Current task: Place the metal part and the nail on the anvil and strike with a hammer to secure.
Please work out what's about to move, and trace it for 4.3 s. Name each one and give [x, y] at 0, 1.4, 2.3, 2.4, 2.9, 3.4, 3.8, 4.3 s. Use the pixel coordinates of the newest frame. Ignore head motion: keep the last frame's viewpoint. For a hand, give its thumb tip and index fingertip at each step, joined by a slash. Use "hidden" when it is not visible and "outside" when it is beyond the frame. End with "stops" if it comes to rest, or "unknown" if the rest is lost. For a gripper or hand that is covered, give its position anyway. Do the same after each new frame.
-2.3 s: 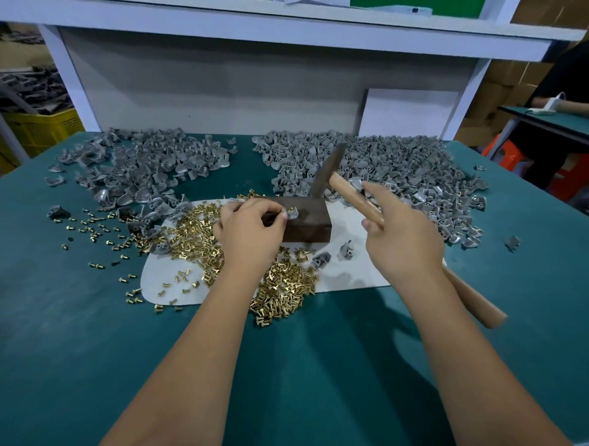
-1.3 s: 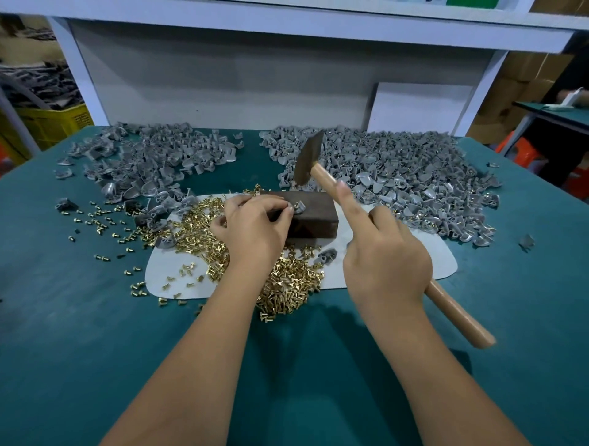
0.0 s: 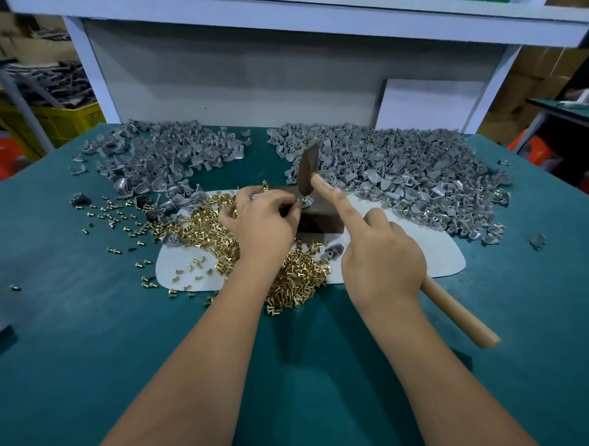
wooden-handled hammer: [354, 215] [391, 234] [366, 190] [361, 184] [359, 197] [353, 193] [354, 210] [390, 221]
right hand: [360, 245]/[342, 193] [391, 236]/[392, 231] [357, 186]/[346, 150] [353, 184]/[343, 147] [352, 200]/[338, 162] [349, 215]/[335, 163] [344, 217]/[323, 169] [389, 214]/[389, 204]

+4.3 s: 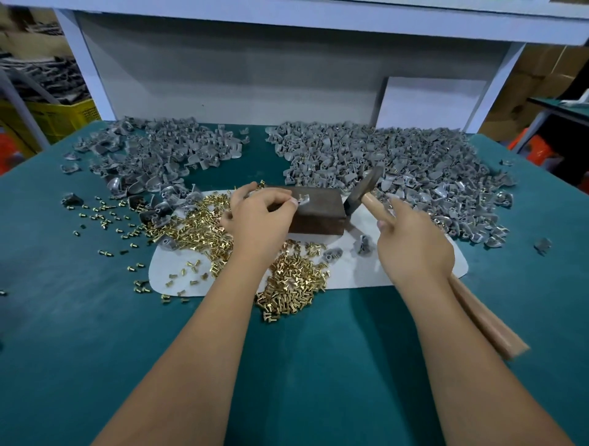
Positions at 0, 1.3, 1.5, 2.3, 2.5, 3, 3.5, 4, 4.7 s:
wooden-handled hammer: [391, 224] [408, 257] [411, 263] stops
small grey metal part: hidden hidden hidden hidden [219, 201] [286, 203] [284, 202] [287, 201] [285, 211]
small brass nail: hidden hidden hidden hidden [250, 256] [304, 201] [314, 200] [307, 205] [310, 200]
left hand: [292, 197]/[296, 203] [289, 193]/[302, 187] [265, 197]/[273, 172] [200, 221]/[213, 210] [224, 192]/[229, 182] [276, 208]/[289, 198] [285, 202]/[291, 196] [279, 202]/[291, 186] [254, 196]/[269, 188]
right hand: [389, 217]/[390, 206] [357, 170]/[382, 148] [318, 181]/[324, 154] [257, 254]/[247, 254] [265, 252]/[250, 250] [308, 208]/[300, 199] [320, 202]/[314, 195] [320, 208]/[310, 203] [311, 201]/[310, 204]

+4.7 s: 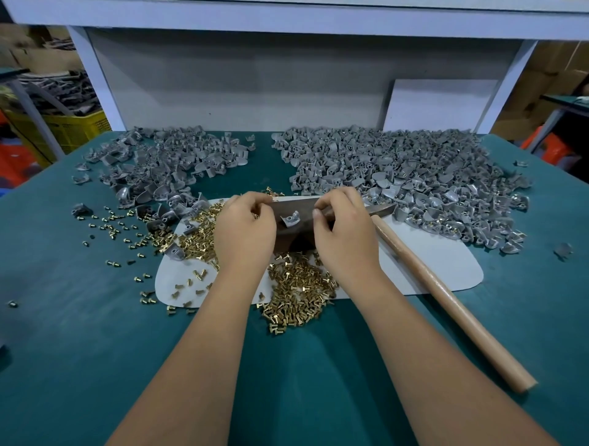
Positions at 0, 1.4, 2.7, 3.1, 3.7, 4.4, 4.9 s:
small grey metal part: [291, 219] [304, 216] [306, 216] stops
left hand: [259, 204]/[275, 195] [300, 221]/[307, 198] [299, 224]/[308, 206] [304, 221]/[309, 204] [307, 223]/[308, 207] [309, 221]/[310, 208] [307, 222]/[311, 212]

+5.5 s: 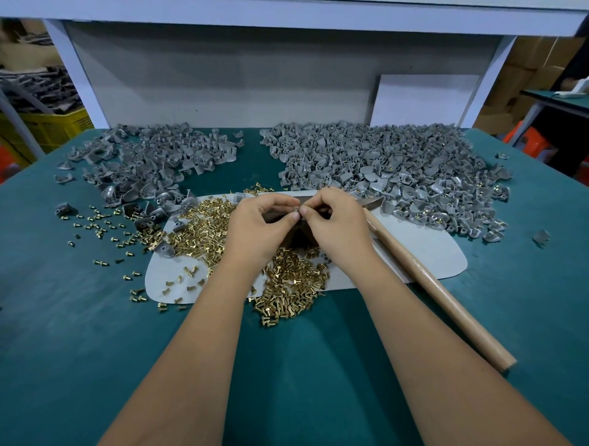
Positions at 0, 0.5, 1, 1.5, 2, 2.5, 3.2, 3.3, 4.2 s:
right hand: [301, 210]/[304, 214] [303, 211]/[302, 213] [301, 204]/[305, 212] [303, 206]/[305, 211] [303, 210]/[301, 213] [314, 197]/[310, 198] [307, 211]/[295, 199] [305, 213]/[293, 198] [316, 208]/[299, 194]

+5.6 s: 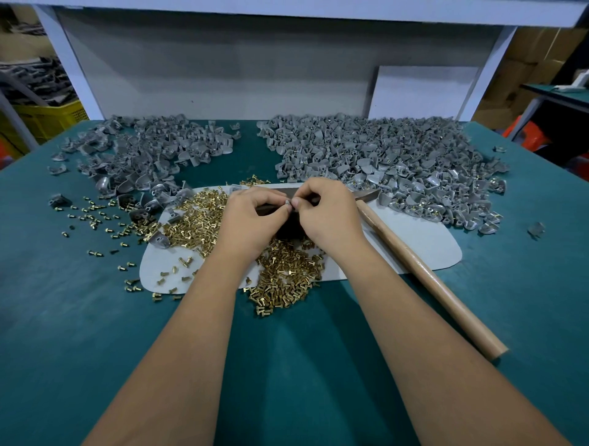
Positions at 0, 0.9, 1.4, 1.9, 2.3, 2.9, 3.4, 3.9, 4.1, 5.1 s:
wooden-handled hammer: [404, 252] [404, 252] [404, 252] [404, 252] [404, 252] [374, 220] [407, 256] stops
right hand: [295, 198]/[294, 204] [294, 198]/[290, 201] [293, 198]/[291, 203] [293, 198]/[290, 204] [306, 186]/[295, 197] [385, 210]/[398, 206] [340, 195]/[341, 190] [294, 196]/[291, 200] [295, 195]/[290, 197] [315, 183]/[311, 174]

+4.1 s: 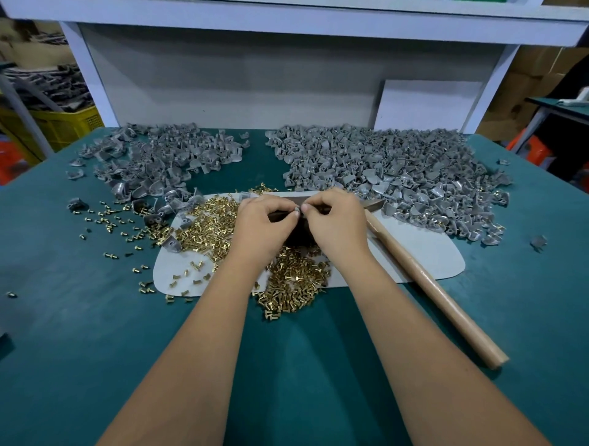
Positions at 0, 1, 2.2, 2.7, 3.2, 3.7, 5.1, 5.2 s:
wooden-handled hammer: [409, 264] [409, 264] [370, 207] [359, 207] [359, 200] [359, 221] [371, 229] [371, 229]
right hand: [303, 204]/[298, 206] [323, 193]/[318, 184] [360, 209]/[344, 162] [352, 209]/[331, 157] [353, 202]/[331, 151] [350, 218]/[325, 171] [378, 229]/[379, 227] [375, 231]/[379, 230]

